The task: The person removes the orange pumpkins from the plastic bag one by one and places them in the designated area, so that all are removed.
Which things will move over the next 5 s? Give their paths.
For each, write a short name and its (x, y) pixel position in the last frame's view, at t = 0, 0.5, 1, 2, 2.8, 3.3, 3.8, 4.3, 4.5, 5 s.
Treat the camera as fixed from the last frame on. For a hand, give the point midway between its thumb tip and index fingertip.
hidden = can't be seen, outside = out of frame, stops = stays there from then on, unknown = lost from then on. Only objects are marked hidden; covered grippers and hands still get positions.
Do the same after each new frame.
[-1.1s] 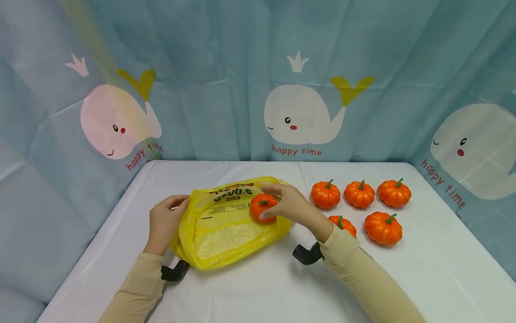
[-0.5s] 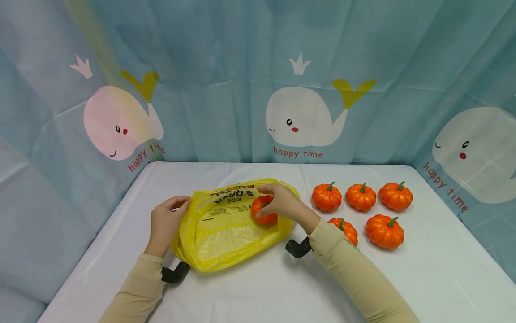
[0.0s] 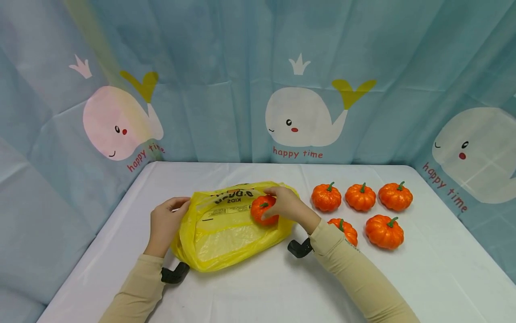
orange toy pumpkin: (264, 211) (264, 211) (262, 213) (264, 209) (286, 201) (307, 201) (332, 201) (359, 202) (370, 203) (393, 204)
right hand: (257, 205) (259, 208) (257, 209) (259, 207) (283, 199) (305, 198) (331, 197) (360, 198) (372, 199) (398, 201)

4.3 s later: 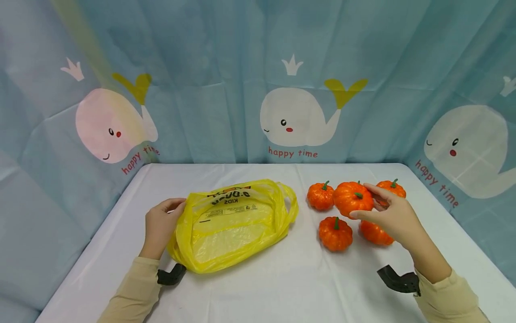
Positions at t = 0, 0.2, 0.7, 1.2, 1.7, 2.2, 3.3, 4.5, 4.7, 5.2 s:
orange toy pumpkin: (353, 200) (364, 201) (387, 201) (408, 204) (417, 206) (419, 211) (418, 222) (416, 225) stops
right hand: (354, 196) (366, 196) (391, 198) (414, 200) (427, 202) (430, 208) (427, 217) (423, 222) stops

